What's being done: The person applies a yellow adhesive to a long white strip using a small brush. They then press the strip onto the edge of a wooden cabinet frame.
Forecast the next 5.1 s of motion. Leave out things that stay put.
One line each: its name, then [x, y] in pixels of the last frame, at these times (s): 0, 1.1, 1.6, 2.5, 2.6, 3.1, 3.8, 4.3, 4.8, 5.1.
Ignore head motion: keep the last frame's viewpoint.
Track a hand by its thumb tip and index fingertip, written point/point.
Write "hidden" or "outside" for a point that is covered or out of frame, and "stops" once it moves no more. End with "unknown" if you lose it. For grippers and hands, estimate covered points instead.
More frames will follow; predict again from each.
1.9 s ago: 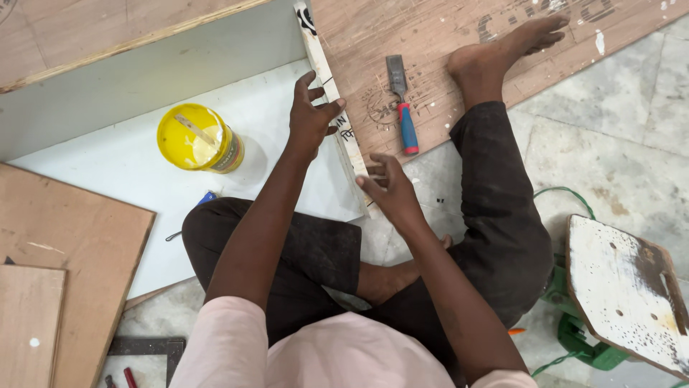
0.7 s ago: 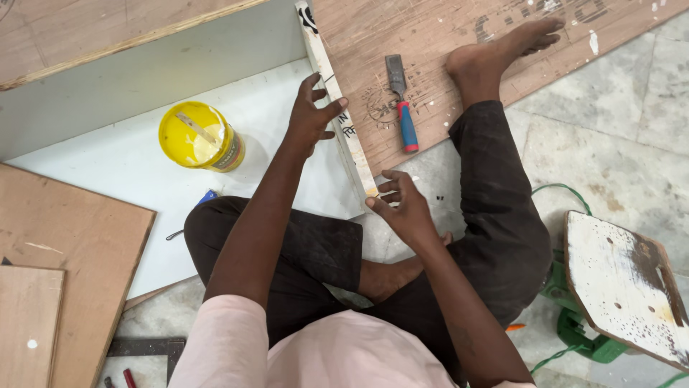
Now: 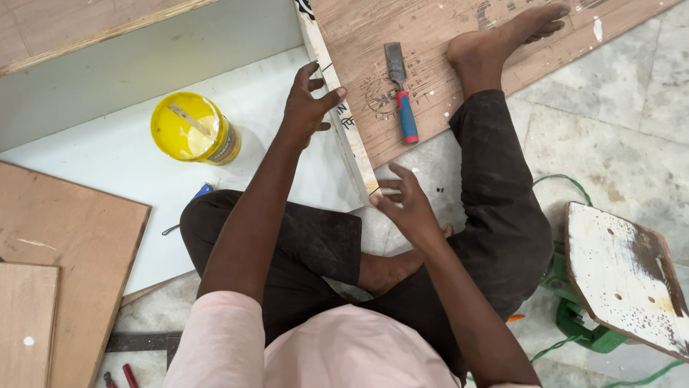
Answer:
white edge strip with black lettering: [339, 99] [338, 95] [345, 108] [334, 124] [330, 121] [339, 110] [326, 110] stops
left hand: [344, 90]/[316, 63] [344, 88]/[314, 65] [376, 185]/[337, 144] [359, 162]/[317, 136] [359, 170]/[318, 144] [367, 160]/[327, 137] [321, 67]/[282, 63] [306, 94]/[303, 89] [318, 93]/[289, 66] [312, 93]/[291, 62]
right hand: [371, 199]/[392, 165] [370, 193]/[383, 168] [415, 184]/[418, 204] [388, 172]/[394, 172] [384, 172]/[390, 172] [405, 165]/[403, 186] [327, 123]/[341, 104] [306, 78]/[317, 65] [328, 108]/[332, 78] [322, 106]/[327, 75]

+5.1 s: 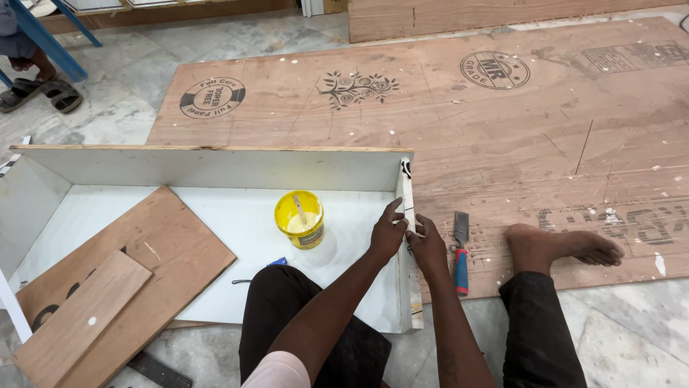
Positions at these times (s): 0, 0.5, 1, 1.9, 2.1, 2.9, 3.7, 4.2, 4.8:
left hand: [405, 222]/[399, 198] [400, 221]/[397, 207] [397, 222]/[390, 213] [388, 184]/[402, 173] [390, 187]/[405, 172] [406, 167]/[405, 156] [396, 167]/[400, 154] [410, 154]/[400, 153] [397, 167]/[411, 155]

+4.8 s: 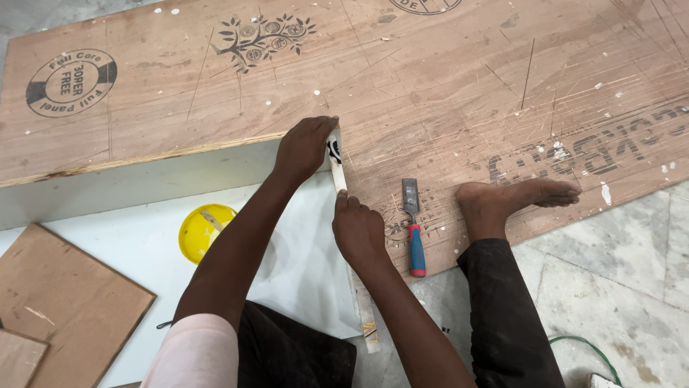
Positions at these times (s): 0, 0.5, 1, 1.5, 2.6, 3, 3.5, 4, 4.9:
white edge strip with black lettering: [349, 234] [349, 233] [349, 232] [350, 231] [349, 233] [351, 234] [353, 233] [358, 228] [355, 213]
left hand: [320, 137]/[334, 118] [317, 137]/[325, 123] [316, 128]/[313, 125] [311, 127]/[328, 115] [333, 133]/[326, 140] [322, 138]/[324, 143] [337, 141]/[329, 151] [348, 160]/[329, 162] [350, 196]/[333, 190]
right hand: [346, 213]/[345, 193] [347, 216]/[346, 194] [347, 215]/[346, 191] [347, 215]/[345, 191] [348, 212]/[346, 191] [350, 213]/[349, 194] [353, 217]/[349, 195] [350, 205]/[349, 197] [342, 228]/[353, 204]

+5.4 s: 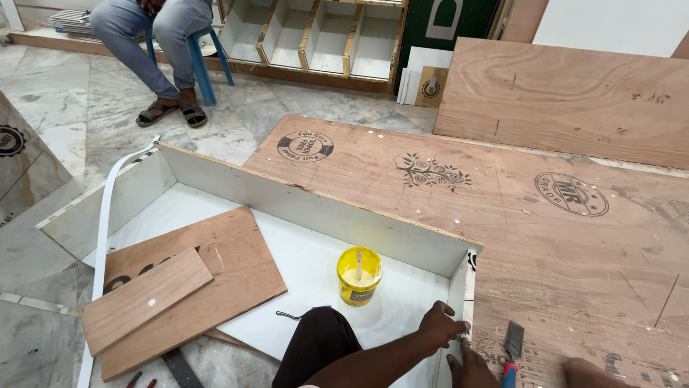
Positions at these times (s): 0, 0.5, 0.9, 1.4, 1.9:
white edge strip with black lettering: [466, 329] [473, 331] [484, 328] stops
left hand: [469, 326]/[451, 315] [463, 354]/[453, 330] [459, 331]/[449, 348] [465, 323]/[459, 323] [492, 314]/[473, 294]
right hand: [445, 350]/[465, 331] [457, 386]/[470, 362] outside outside [481, 346]/[500, 343]

